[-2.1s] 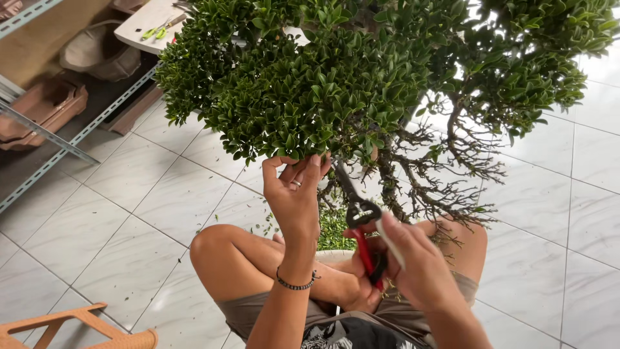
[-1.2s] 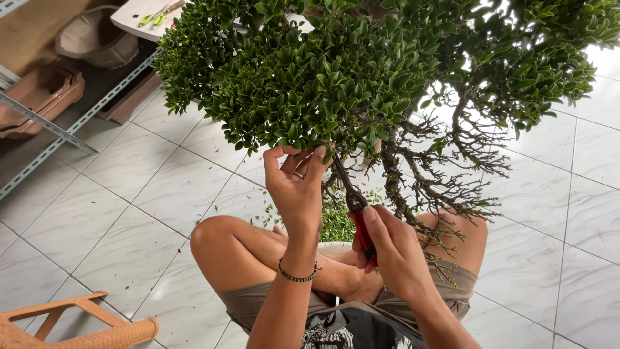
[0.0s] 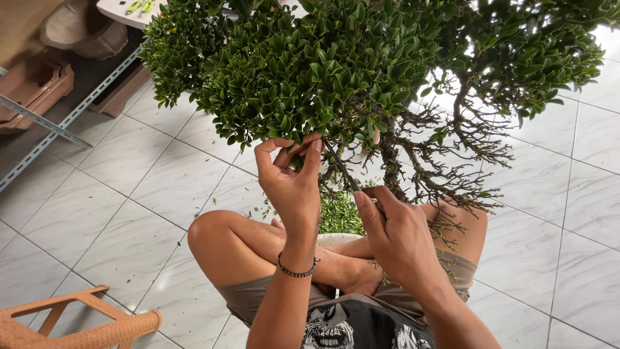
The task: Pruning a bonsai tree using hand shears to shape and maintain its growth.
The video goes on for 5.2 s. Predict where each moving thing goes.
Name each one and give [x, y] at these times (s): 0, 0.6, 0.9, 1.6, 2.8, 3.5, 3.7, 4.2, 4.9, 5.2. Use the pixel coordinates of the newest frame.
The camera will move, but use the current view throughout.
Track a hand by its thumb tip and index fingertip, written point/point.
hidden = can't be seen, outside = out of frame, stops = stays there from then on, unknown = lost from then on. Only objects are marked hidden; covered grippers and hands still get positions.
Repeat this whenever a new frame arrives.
red and white handled pruning shears: [357, 191] [383, 209] [423, 219] [380, 170] [378, 167] [376, 162] [375, 159] [372, 162] [367, 155] [370, 161]
left hand: [315, 144]/[290, 146] [300, 159]/[287, 154] [255, 177]/[262, 169] [327, 135]/[318, 116] [307, 135]/[311, 133] stops
right hand: [359, 199]/[361, 204] [391, 222]/[387, 223] [434, 234]/[419, 239] [373, 189]/[395, 161] [370, 187]/[391, 164] [369, 173]/[385, 161] [368, 171]/[384, 157] [376, 172]/[384, 173] [371, 163]/[380, 167] [373, 168]/[382, 169]

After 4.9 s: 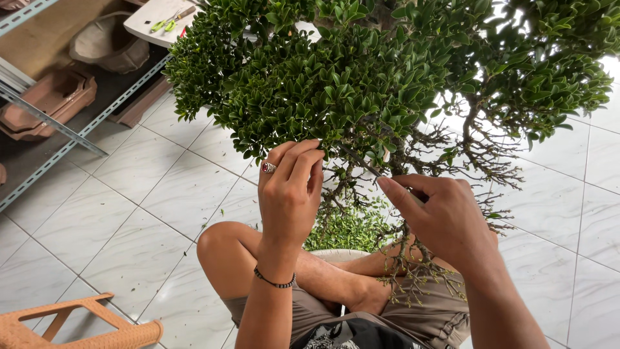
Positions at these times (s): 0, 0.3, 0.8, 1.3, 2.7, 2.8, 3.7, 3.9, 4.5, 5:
red and white handled pruning shears: [378, 174] [381, 181] [381, 183] [375, 180] [379, 184] [379, 183] [391, 178] [386, 176] stops
left hand: [319, 156]/[321, 156] [318, 156]/[323, 154] [320, 153]/[326, 140] [321, 153]/[327, 129] [318, 154]/[329, 128] [316, 156]/[329, 128] [319, 154]/[328, 131] [319, 154]/[328, 128] [320, 156]/[329, 128] [318, 156]/[334, 131]
right hand: [382, 183]/[390, 187] [384, 187]/[393, 188] [385, 190]/[387, 192] [380, 185]/[380, 212] [369, 199]/[397, 184] [369, 198]/[396, 181] [383, 194]/[409, 173] [377, 192]/[405, 171] [372, 191]/[401, 172] [375, 188]/[400, 170]

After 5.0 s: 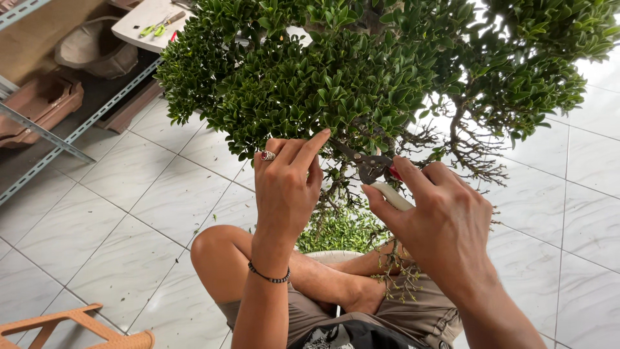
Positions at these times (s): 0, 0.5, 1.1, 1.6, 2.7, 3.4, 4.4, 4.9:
red and white handled pruning shears: [377, 172] [390, 165] [392, 146] [396, 142] [403, 140] [394, 144] [401, 146] [392, 139]
left hand: [313, 157]/[328, 131] [313, 155]/[321, 129] [312, 156]/[323, 130] [312, 158]/[320, 126] [309, 156]/[324, 117] [309, 158]/[325, 143] [313, 156]/[323, 133] [312, 158]/[326, 129]
right hand: [369, 186]/[392, 168] [383, 186]/[405, 159] [385, 163]/[402, 139] [389, 159]/[406, 134] [397, 162]/[413, 127] [404, 151]/[407, 156] [397, 161]/[410, 141] [385, 152]/[400, 141]

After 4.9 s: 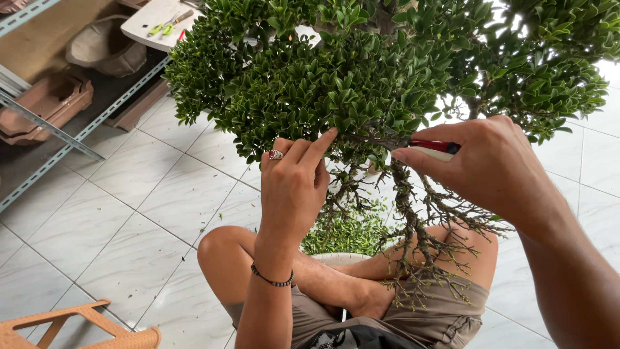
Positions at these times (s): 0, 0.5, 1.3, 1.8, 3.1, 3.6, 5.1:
red and white handled pruning shears: [403, 143] [394, 141] [394, 138] [393, 137] [394, 133] [402, 189] [394, 178]
left hand: [320, 161]/[334, 132] [319, 161]/[335, 131] [319, 164]/[334, 130] [317, 163]/[333, 130] [318, 159]/[335, 128] [326, 159]/[329, 150] [329, 152]/[327, 155]
right hand: [396, 156]/[412, 145] [401, 146]/[411, 150] [405, 142]/[412, 148] [401, 137]/[423, 162] [401, 130]/[412, 134] [395, 215]/[421, 175] [386, 196]/[409, 163]

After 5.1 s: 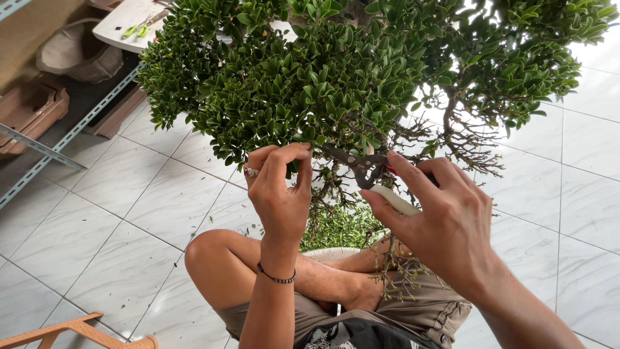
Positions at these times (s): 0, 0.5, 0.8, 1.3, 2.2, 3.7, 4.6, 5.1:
red and white handled pruning shears: [375, 173] [374, 181] [373, 185] [367, 182] [367, 178] hidden [424, 171] [416, 170]
left hand: [307, 150]/[305, 153] [306, 150]/[303, 153] [304, 150]/[305, 150] [304, 151]/[306, 153] [307, 153]/[314, 160] [304, 222]/[305, 212] [370, 151]/[368, 140] [367, 152]/[368, 140]
right hand: [368, 191]/[389, 156] [374, 194]/[379, 177] [379, 191]/[379, 188] [373, 189]/[372, 187] [373, 185]/[371, 183] unknown

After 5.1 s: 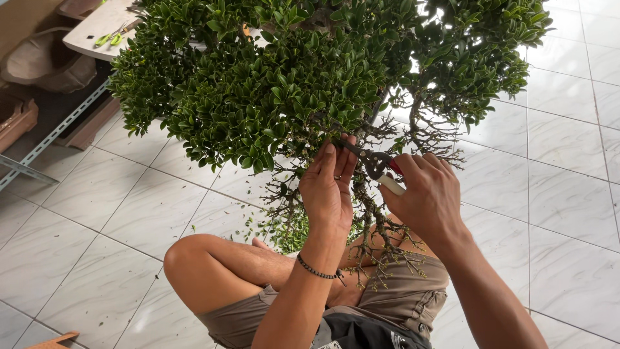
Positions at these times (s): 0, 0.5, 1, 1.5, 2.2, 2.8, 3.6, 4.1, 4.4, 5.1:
right hand: [384, 181]/[398, 171] [404, 165]/[404, 154] [405, 160]/[408, 148] [406, 163]/[409, 148] [388, 186]/[398, 186] [371, 182]/[373, 207] [363, 183]/[369, 206] [379, 181]/[397, 158] stops

